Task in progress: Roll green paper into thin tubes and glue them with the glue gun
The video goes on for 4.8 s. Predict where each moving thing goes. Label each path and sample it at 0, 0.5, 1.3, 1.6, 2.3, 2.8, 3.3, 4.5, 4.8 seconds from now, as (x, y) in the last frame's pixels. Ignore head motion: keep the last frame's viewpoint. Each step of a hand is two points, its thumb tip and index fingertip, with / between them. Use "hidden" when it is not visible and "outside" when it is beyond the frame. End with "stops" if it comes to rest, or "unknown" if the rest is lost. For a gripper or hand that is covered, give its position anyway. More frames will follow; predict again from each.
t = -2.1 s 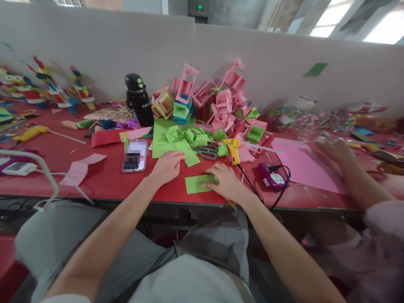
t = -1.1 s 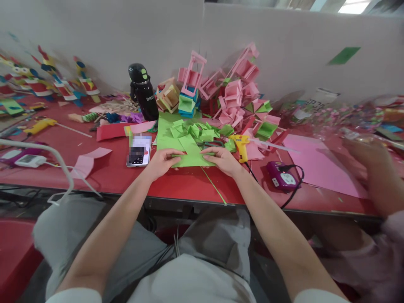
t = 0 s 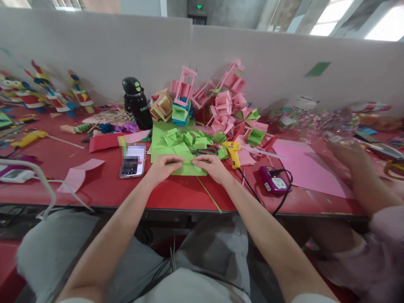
rectangular green paper sheet: (188, 169) (185, 172) (185, 177) stops
left hand: (184, 165)/(184, 162) (186, 165)/(183, 165) (182, 171)/(184, 172) (183, 171)/(184, 171) (184, 170)/(182, 171) (184, 175)/(184, 172) stops
right hand: (192, 162)/(191, 162) (191, 164)/(190, 165) (191, 171)/(187, 171) (190, 172)/(186, 171) (188, 172)/(184, 170) (189, 173)/(185, 172) (186, 171)/(187, 173) (189, 172)/(186, 172) (189, 172)/(185, 171)

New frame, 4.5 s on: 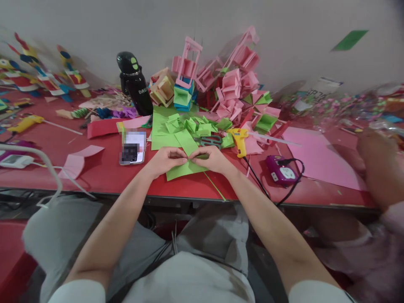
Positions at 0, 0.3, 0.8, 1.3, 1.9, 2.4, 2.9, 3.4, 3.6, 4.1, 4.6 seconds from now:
rectangular green paper sheet: (187, 168) (187, 168) (187, 163) (186, 158) (188, 166) (187, 165) (186, 163) (186, 161) (186, 161) (186, 159) (186, 156)
left hand: (190, 161)/(188, 160) (189, 162)/(188, 160) (187, 158)/(185, 157) (185, 154)/(183, 153) (188, 160)/(187, 159) (184, 159)/(183, 157) (185, 156)/(184, 155) (183, 151)/(182, 151) (183, 153)/(181, 152) (178, 150)/(177, 150) (177, 148)/(176, 149)
right hand: (192, 160)/(189, 160) (192, 160)/(188, 159) (196, 152)/(191, 148) (205, 139)/(201, 137) (191, 157)/(191, 157) (192, 158)/(192, 158) (192, 157)/(191, 156) (193, 156)/(192, 154) (193, 155)/(192, 154) (195, 153)/(194, 153) (196, 149)/(196, 151)

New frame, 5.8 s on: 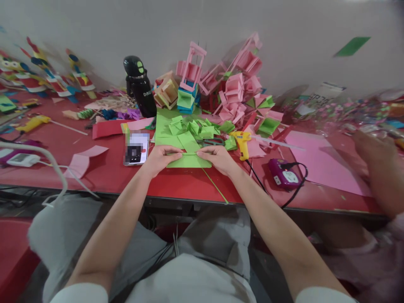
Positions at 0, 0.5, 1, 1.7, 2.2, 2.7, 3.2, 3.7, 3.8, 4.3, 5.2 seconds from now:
left hand: (184, 155)/(183, 154) (181, 152)/(180, 152) (181, 152)/(179, 152) (173, 160)/(171, 162) (174, 160)/(171, 159) (175, 159)/(171, 158) (186, 150)/(184, 152) (192, 150)/(190, 153) stops
right hand: (197, 154)/(196, 154) (200, 151)/(197, 152) (199, 152)/(196, 152) (196, 156)/(193, 157) (196, 155)/(193, 156) (197, 154)/(195, 157) (206, 149)/(204, 149) (204, 148)/(202, 150) (202, 147)/(201, 151) (201, 147)/(201, 151) (197, 148)/(198, 152)

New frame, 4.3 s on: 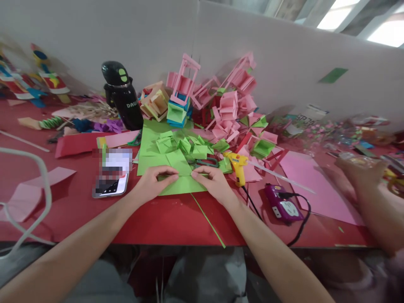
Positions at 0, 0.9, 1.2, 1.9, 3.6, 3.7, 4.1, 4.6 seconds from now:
rectangular green paper sheet: (183, 185) (181, 185) (180, 186) (180, 186) (180, 184) (180, 184) (178, 190) (179, 195)
left hand: (179, 177)/(179, 176) (178, 177)/(177, 179) (178, 178)/(177, 181) (177, 179)/(177, 180) (177, 176)/(174, 182) (177, 177)/(176, 182) (182, 184)/(181, 186) (185, 185)/(170, 193)
right hand: (191, 174)/(192, 177) (188, 175)/(188, 178) (187, 175)/(188, 180) (188, 175)/(188, 177) (197, 168)/(193, 174) (193, 171)/(191, 178) (187, 178)/(188, 183) (185, 182)/(186, 184)

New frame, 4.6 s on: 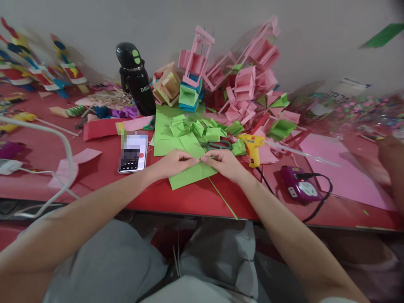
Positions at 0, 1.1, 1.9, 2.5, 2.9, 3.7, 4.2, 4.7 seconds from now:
rectangular green paper sheet: (194, 173) (192, 173) (191, 164) (193, 156) (194, 156) (198, 158) (200, 161) (198, 163)
left hand: (200, 163)/(186, 171) (198, 164)/(191, 170) (191, 157)/(189, 155) (187, 147)/(184, 146) (187, 148)/(184, 147) (188, 152)/(187, 151) (191, 151)/(188, 154) (192, 156)/(189, 157)
right hand: (200, 160)/(201, 164) (202, 160)/(201, 162) (205, 155)/(205, 157) (209, 151)/(208, 151) (211, 151)/(210, 151) (213, 154)/(212, 152) (212, 153)/(212, 152) (210, 154)/(209, 153)

